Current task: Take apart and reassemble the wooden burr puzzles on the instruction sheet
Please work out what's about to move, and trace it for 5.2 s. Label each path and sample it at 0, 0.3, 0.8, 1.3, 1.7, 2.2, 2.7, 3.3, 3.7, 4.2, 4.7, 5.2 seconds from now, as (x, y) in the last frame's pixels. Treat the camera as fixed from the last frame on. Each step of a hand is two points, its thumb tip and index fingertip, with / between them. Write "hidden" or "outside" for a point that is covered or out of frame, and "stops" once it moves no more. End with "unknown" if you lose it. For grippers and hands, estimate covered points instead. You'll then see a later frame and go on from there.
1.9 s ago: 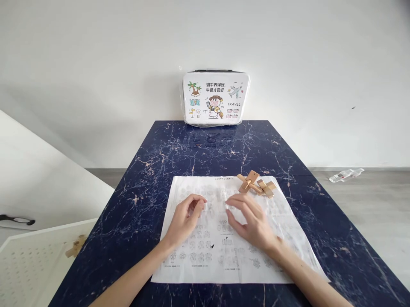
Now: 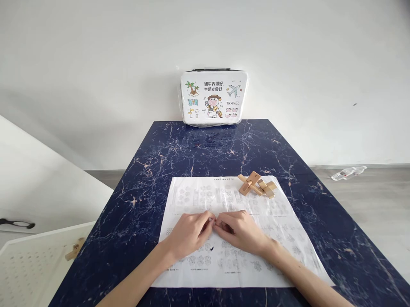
flat-slat wooden cross puzzle: (249, 183) (249, 183) (249, 183) (249, 183) (249, 183) (249, 183) (249, 183) (248, 181) (247, 182) (241, 179) stops
chunky light wooden burr puzzle: (266, 188) (266, 188) (266, 188) (266, 188) (266, 188) (266, 188) (266, 188) (266, 188) (266, 188) (266, 188) (263, 187) (226, 221)
left hand: (212, 223)/(215, 226) (212, 223)/(215, 226) (212, 222)/(215, 226) (212, 222)/(215, 226) (212, 223)/(215, 226) (212, 222)/(215, 226) (211, 222)/(215, 225) (212, 223)/(214, 228) (211, 223)/(214, 228) (212, 224)/(214, 228) (213, 224)/(215, 227) (210, 216)/(212, 205)
right hand: (216, 224)/(225, 234) (216, 224)/(226, 234) (216, 225)/(225, 234) (216, 224)/(224, 233) (217, 224)/(225, 234) (217, 224)/(226, 234) (264, 185)/(258, 213) (273, 181)/(271, 201) (267, 184)/(270, 201) (265, 184)/(264, 199) (259, 184)/(253, 192) (221, 233)/(233, 244)

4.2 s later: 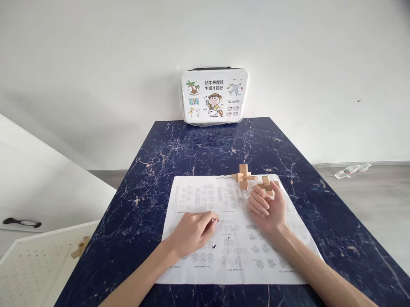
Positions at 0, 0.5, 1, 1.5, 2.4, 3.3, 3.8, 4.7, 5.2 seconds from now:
chunky light wooden burr puzzle: (267, 186) (264, 185) (228, 219) (222, 227) (216, 215) (214, 214) (211, 215) (215, 217) (216, 215)
left hand: (214, 222)/(216, 226) (214, 222)/(217, 225) (212, 215)/(214, 204) (226, 250)/(227, 212) (221, 235)/(219, 202) (219, 227)/(216, 203) (220, 224)/(214, 206) (225, 236)/(218, 204) (218, 220)/(220, 203)
right hand: (267, 182)/(266, 197) (260, 182)/(255, 190) (223, 231)/(235, 241) (223, 238)/(236, 242) (222, 222)/(224, 228) (220, 220)/(224, 228) (220, 223)/(214, 216) (224, 221)/(225, 225) (220, 222)/(221, 214)

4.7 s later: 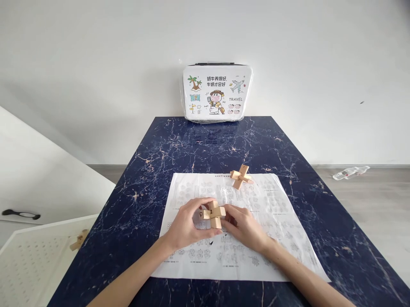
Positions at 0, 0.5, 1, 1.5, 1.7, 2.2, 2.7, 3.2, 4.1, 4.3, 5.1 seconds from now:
chunky light wooden burr puzzle: (213, 214) (214, 212) (209, 211) (205, 212) (199, 198) (200, 195) (209, 204) (213, 204) (215, 200) (214, 203) (195, 198)
left hand: (222, 234)/(216, 202) (216, 218)/(218, 201) (206, 202)/(214, 201) (201, 196)/(210, 203) (192, 190)/(203, 192) (201, 195)/(203, 187) (212, 208)/(212, 194) (212, 210)/(214, 197) (204, 206)/(203, 193) (207, 211)/(206, 196) (200, 200)/(200, 188)
right hand: (221, 219)/(223, 223) (217, 220)/(219, 211) (214, 225)/(210, 206) (215, 223)/(212, 217) (219, 214)/(218, 211) (223, 206)/(226, 206) (219, 215)/(215, 205) (222, 212)/(219, 211) (227, 201)/(229, 203) (223, 205)/(225, 207) (225, 206)/(221, 208)

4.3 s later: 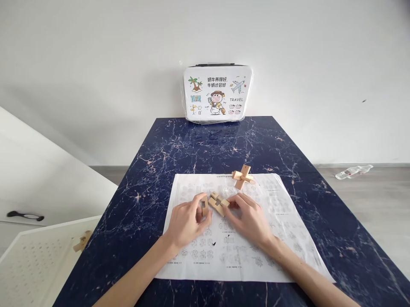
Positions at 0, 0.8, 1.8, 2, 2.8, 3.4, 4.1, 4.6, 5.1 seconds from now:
flat-slat wooden cross puzzle: (242, 177) (242, 177) (218, 204) (213, 215) (212, 215) (212, 215) (214, 211) (213, 211) (215, 204)
chunky light wooden burr puzzle: (216, 203) (197, 198) (179, 189) stops
left hand: (209, 211)/(208, 196) (202, 201)/(202, 188) (217, 226)/(209, 186) (220, 244)/(214, 191) (218, 237)/(214, 198) (218, 238)/(215, 197) (221, 235)/(219, 210) (220, 234)/(217, 212) (219, 227)/(223, 225)
right hand: (225, 205)/(227, 207) (227, 207)/(223, 208) (231, 205)/(228, 216) (225, 217)/(224, 227) (224, 212)/(220, 212) (224, 211)/(221, 211) (226, 207)/(222, 207) (226, 207)/(223, 207) (229, 200)/(226, 202)

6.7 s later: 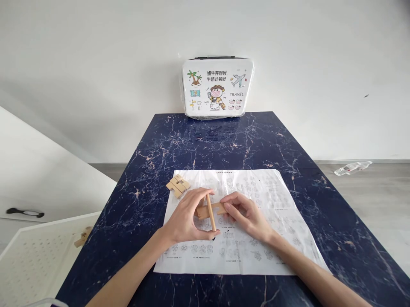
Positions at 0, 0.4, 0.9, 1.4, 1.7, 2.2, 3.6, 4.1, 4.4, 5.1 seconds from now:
flat-slat wooden cross puzzle: (211, 211) (211, 210) (212, 211) (216, 207) (217, 205) (217, 206) (228, 203) (223, 208) (221, 208) (214, 193)
slotted flat wooden slat: hidden hidden hidden (208, 210) (209, 210) (209, 211) (208, 206) (208, 206) (208, 207) (205, 196)
left hand: (219, 235)/(215, 193) (218, 234)/(215, 194) (217, 234)/(216, 195) (216, 230)/(213, 191) (215, 229)/(213, 191) (217, 230)/(213, 193) (214, 224)/(214, 187) (210, 222)/(219, 192) (218, 226)/(222, 194) (214, 214)/(223, 206)
right hand: (225, 204)/(221, 205) (226, 204)/(220, 206) (226, 204)/(221, 206) (230, 199)/(226, 201) (231, 197)/(226, 200) (231, 198)/(227, 201) (240, 188)/(234, 192) (229, 196)/(223, 191) (227, 198)/(221, 191) (229, 197)/(222, 197)

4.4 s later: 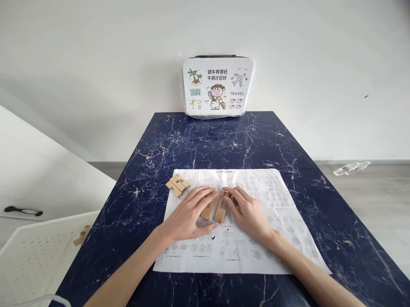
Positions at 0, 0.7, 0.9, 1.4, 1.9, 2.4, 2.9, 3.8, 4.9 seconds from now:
flat-slat wooden cross puzzle: (221, 207) (214, 192) (205, 186) (199, 192) stops
notched flat wooden slat: hidden hidden (190, 185) (181, 193) stops
slotted flat wooden slat: (208, 206) (205, 195) (198, 190) (190, 193) stops
left hand: (218, 225)/(222, 193) (214, 213)/(223, 205) (211, 205)/(213, 198) (214, 219)/(216, 218) (217, 225)/(215, 229) stops
right hand: (227, 197)/(221, 191) (229, 196)/(222, 196) (229, 195)/(223, 196) (228, 197)/(223, 199) stops

